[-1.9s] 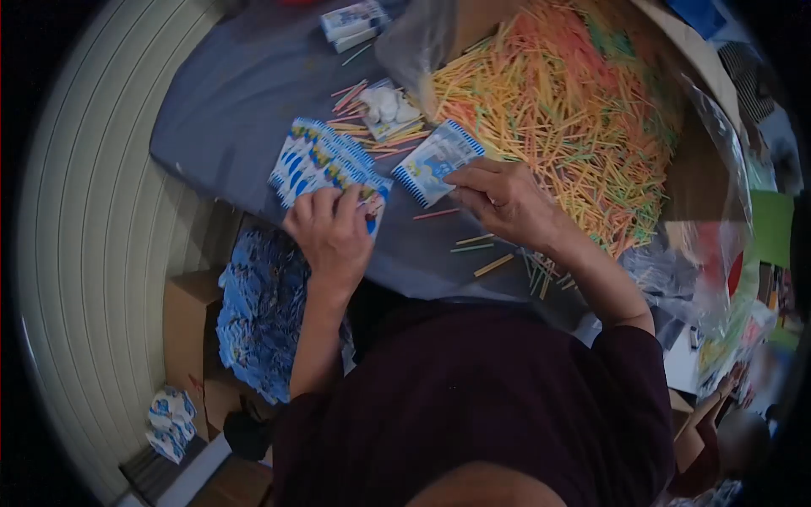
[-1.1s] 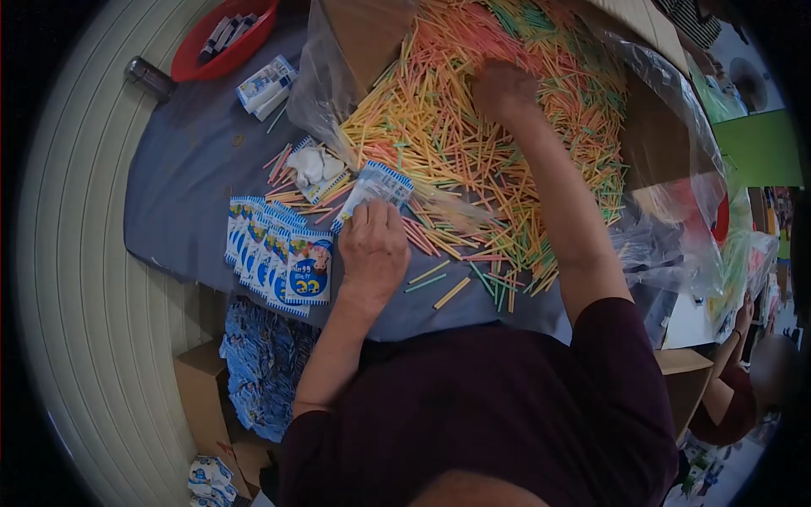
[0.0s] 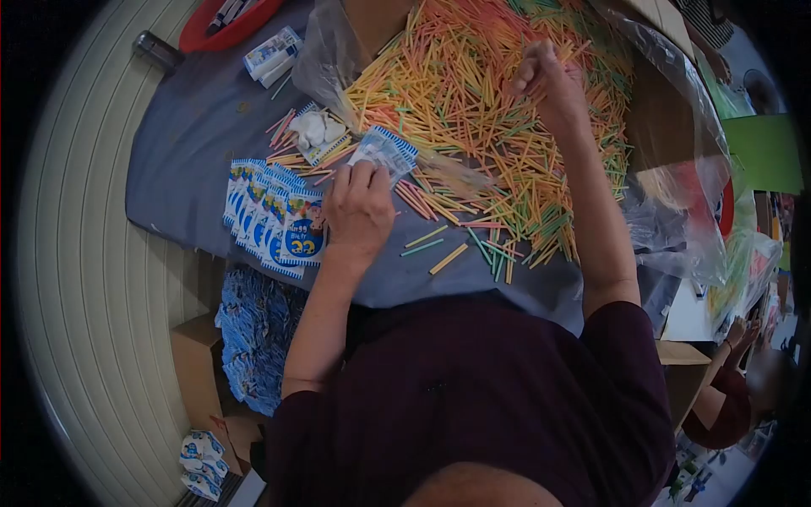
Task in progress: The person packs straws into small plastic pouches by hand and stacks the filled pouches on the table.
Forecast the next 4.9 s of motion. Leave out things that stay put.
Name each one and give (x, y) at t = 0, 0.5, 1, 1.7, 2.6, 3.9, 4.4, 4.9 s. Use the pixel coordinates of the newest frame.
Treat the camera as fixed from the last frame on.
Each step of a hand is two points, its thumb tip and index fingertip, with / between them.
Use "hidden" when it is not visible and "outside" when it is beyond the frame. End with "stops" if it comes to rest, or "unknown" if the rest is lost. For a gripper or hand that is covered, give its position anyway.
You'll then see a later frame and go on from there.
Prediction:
blue and white plastic pouch: (378, 161) (380, 152) (446, 138) (454, 130) (445, 155) (303, 235) stops
blue and white plastic pouch: hidden (359, 172) (359, 172) (359, 172) (359, 172) (373, 153) (372, 154) (379, 163)
bunch of colorful straws: (547, 70) (552, 78) (546, 74) (482, 105) (441, 130) hidden hidden hidden
bunch of colorful straws: hidden hidden hidden hidden hidden hidden outside (505, 14)
left hand: (381, 186)/(383, 175) (378, 172)/(370, 169) (443, 155)/(438, 148) (448, 147)/(450, 132) (441, 168)/(444, 147) (383, 185)/(382, 179) (381, 174)/(377, 176) (373, 174)/(373, 174)
right hand: (546, 43)/(526, 50) (550, 45)/(524, 59) (543, 51)/(508, 65) (478, 99)/(428, 99) (445, 106)/(431, 102) (475, 13)/(481, 16) (457, 1)/outside (490, 23)/(484, 27)

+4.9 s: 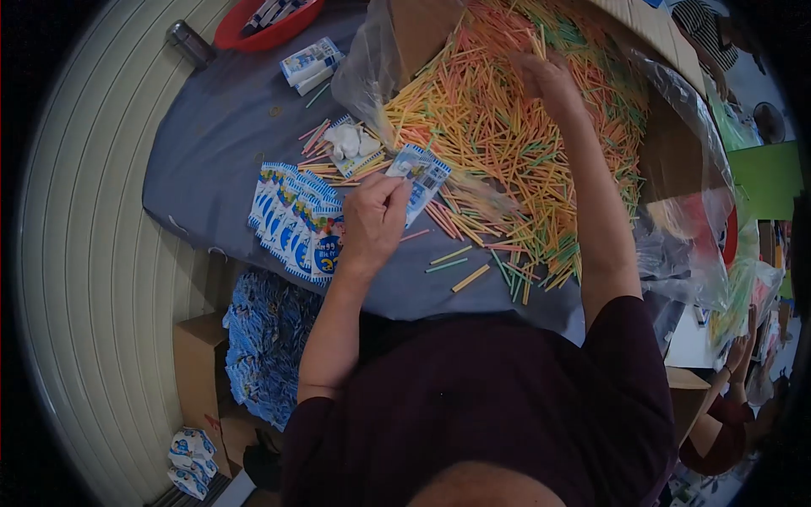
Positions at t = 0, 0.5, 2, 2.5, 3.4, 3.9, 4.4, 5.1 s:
blue and white plastic pouch: (414, 181) (417, 179) (423, 177) (482, 156) (486, 162) (427, 212) (342, 243) (336, 248)
blue and white plastic pouch: hidden hidden (395, 193) (395, 193) (395, 193) (395, 193) (395, 193) (403, 176)
bunch of colorful straws: (537, 48) (549, 99) (554, 119) (557, 124) hidden hidden hidden hidden
left hand: (409, 191)/(408, 191) (413, 203)/(415, 202) (412, 194)/(406, 186) (478, 174)/(474, 162) (494, 180)/(492, 161) (445, 224)/(443, 209) (348, 236)/(338, 210) (413, 214)/(413, 198)
right hand: (523, 55)/(516, 59) (533, 105)/(531, 113) (544, 88)/(515, 97) (566, 97)/(487, 121) (515, 124)/(465, 84) (479, 114)/(386, 107) (493, 142)/(492, 133) (406, 114)/(406, 105)

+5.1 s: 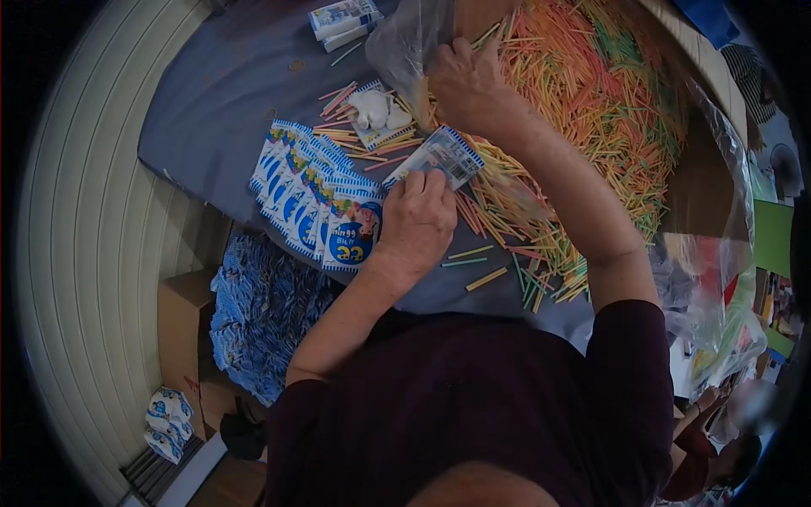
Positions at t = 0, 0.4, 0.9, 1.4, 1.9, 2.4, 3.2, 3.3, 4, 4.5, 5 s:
blue and white plastic pouch: (438, 162) (433, 168) (443, 167) (451, 169) (444, 166) (443, 170) (441, 168) (443, 168) (550, 152) (569, 140) (582, 156)
bunch of colorful straws: hidden (468, 65) (578, 43) (568, 130) (552, 119) (603, 114) (588, 124) (590, 121) (633, 151) (621, 138) hidden
left hand: (439, 204)/(442, 186) (441, 206)/(440, 204) (451, 196)/(447, 190) (441, 196)/(437, 201) (427, 196)/(431, 189) (419, 192)/(424, 186) (418, 190)/(422, 182) (420, 184)/(423, 177) (544, 164)/(541, 154) (562, 146)/(564, 134) (584, 178)/(591, 155)
right hand: (446, 91)/(447, 82) (448, 85)/(447, 69) (557, 56)/(553, 48) (567, 134)/(558, 122) (550, 117)/(546, 102) (592, 102)/(584, 109) (600, 112)/(582, 132) (602, 113)/(584, 135) (653, 129)/(594, 122) (608, 111)/(564, 98) (610, 94)/(571, 87)

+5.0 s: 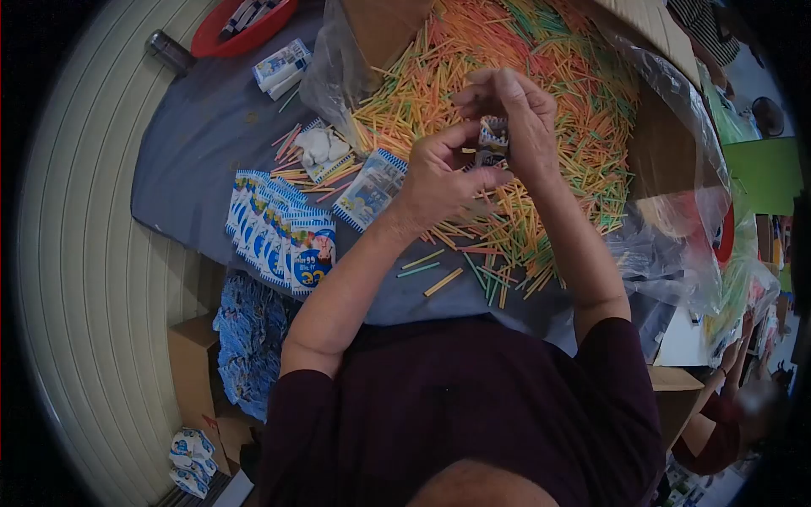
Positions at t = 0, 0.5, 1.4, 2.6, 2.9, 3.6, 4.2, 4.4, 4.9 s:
blue and white plastic pouch: (490, 142) (403, 199) (303, 258) stops
blue and white plastic pouch: (373, 190) (373, 190) (386, 181) (379, 179) (383, 178) (381, 184) (385, 184) (423, 179) (474, 169)
bunch of colorful straws: hidden hidden hidden (505, 100) (492, 105) (544, 103) (543, 108) (555, 120) (517, 158)
left hand: (500, 163)/(504, 139) (421, 186)/(424, 160) (379, 214)/(375, 187) (382, 213)/(381, 209) (375, 203)/(375, 203) (375, 210)/(375, 206) (378, 205)/(376, 199) (414, 195)/(408, 191) (466, 181)/(461, 171)
right hand: (503, 72)/(467, 79) (434, 180)/(414, 164) (463, 103)/(491, 94) (493, 100)/(500, 105) (489, 117)/(493, 112) (557, 87)/(538, 82) (541, 84)/(520, 89) (553, 92)/(521, 104) (506, 139)/(457, 120)

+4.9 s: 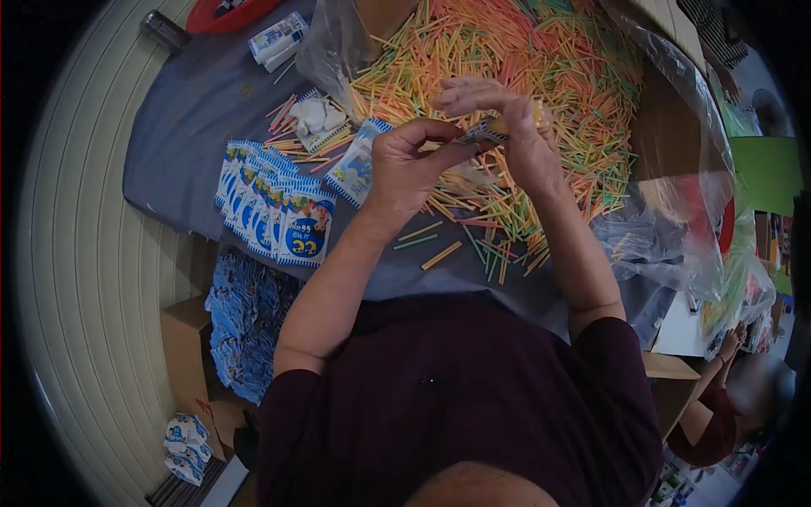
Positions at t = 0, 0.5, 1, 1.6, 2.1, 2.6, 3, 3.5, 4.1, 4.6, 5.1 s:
blue and white plastic pouch: (476, 134) (453, 164) (309, 219) (304, 226) stops
blue and white plastic pouch: (361, 162) (361, 162) (361, 162) (370, 151) (384, 148) (378, 152) (374, 152) (417, 130) (482, 115) (498, 100) (495, 103)
bunch of colorful straws: hidden hidden hidden (493, 65) (540, 61) (531, 76) (552, 79) (539, 89) (541, 93) (543, 67) (529, 59)
left hand: (467, 147)/(462, 137) (471, 189)/(469, 174) (315, 219)/(307, 193) (386, 175)/(383, 171) (390, 165)/(386, 165) (369, 177)/(369, 167) (368, 182)/(366, 174) (410, 147)/(400, 147) (478, 121)/(478, 113) (490, 104)/(491, 91) (486, 115)/(489, 104)
right hand: (512, 99)/(460, 82) (458, 122)/(430, 121) (475, 89)/(508, 104) (493, 79)/(501, 80) (513, 55)/(500, 64) (500, 68)/(484, 71) (558, 48)/(531, 52) (566, 53)/(498, 57) (509, 82)/(457, 96) (524, 34)/(471, 72) (513, 26)/(461, 75)

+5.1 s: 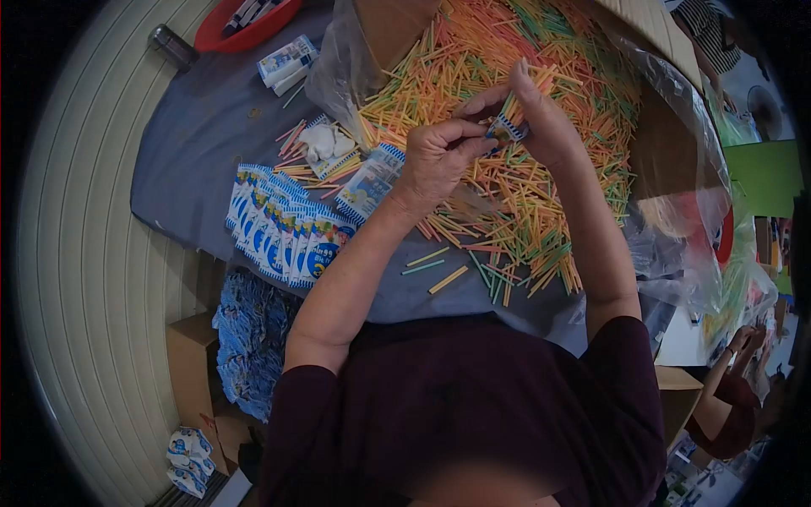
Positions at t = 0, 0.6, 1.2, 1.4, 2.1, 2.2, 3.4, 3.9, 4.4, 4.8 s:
blue and white plastic pouch: (499, 133) (488, 135) (461, 147) (420, 214) (326, 248) (328, 244) (317, 253) stops
blue and white plastic pouch: (373, 183) (373, 183) (373, 183) (373, 183) (373, 183) (373, 183) (386, 174) stops
bunch of colorful straws: hidden hidden hidden hidden hidden hidden (530, 74) (519, 97) (526, 100) (540, 93)
left hand: (491, 146)/(494, 134) (483, 135)/(491, 123) (460, 135)/(472, 136) (422, 231)/(421, 209) (325, 249)/(316, 219) (325, 241)/(314, 205) (397, 198)/(396, 192) (393, 201)/(394, 193) (376, 194)/(378, 190) (379, 203)/(380, 196)
right hand: (517, 59)/(467, 107) (496, 80)/(453, 92) (491, 134)/(479, 113) (450, 212)/(429, 198) (548, 133)/(514, 106) (556, 122)/(524, 97) (503, 79)/(506, 71) (493, 100)/(487, 96) (527, 74)/(505, 71) (527, 69)/(505, 63)

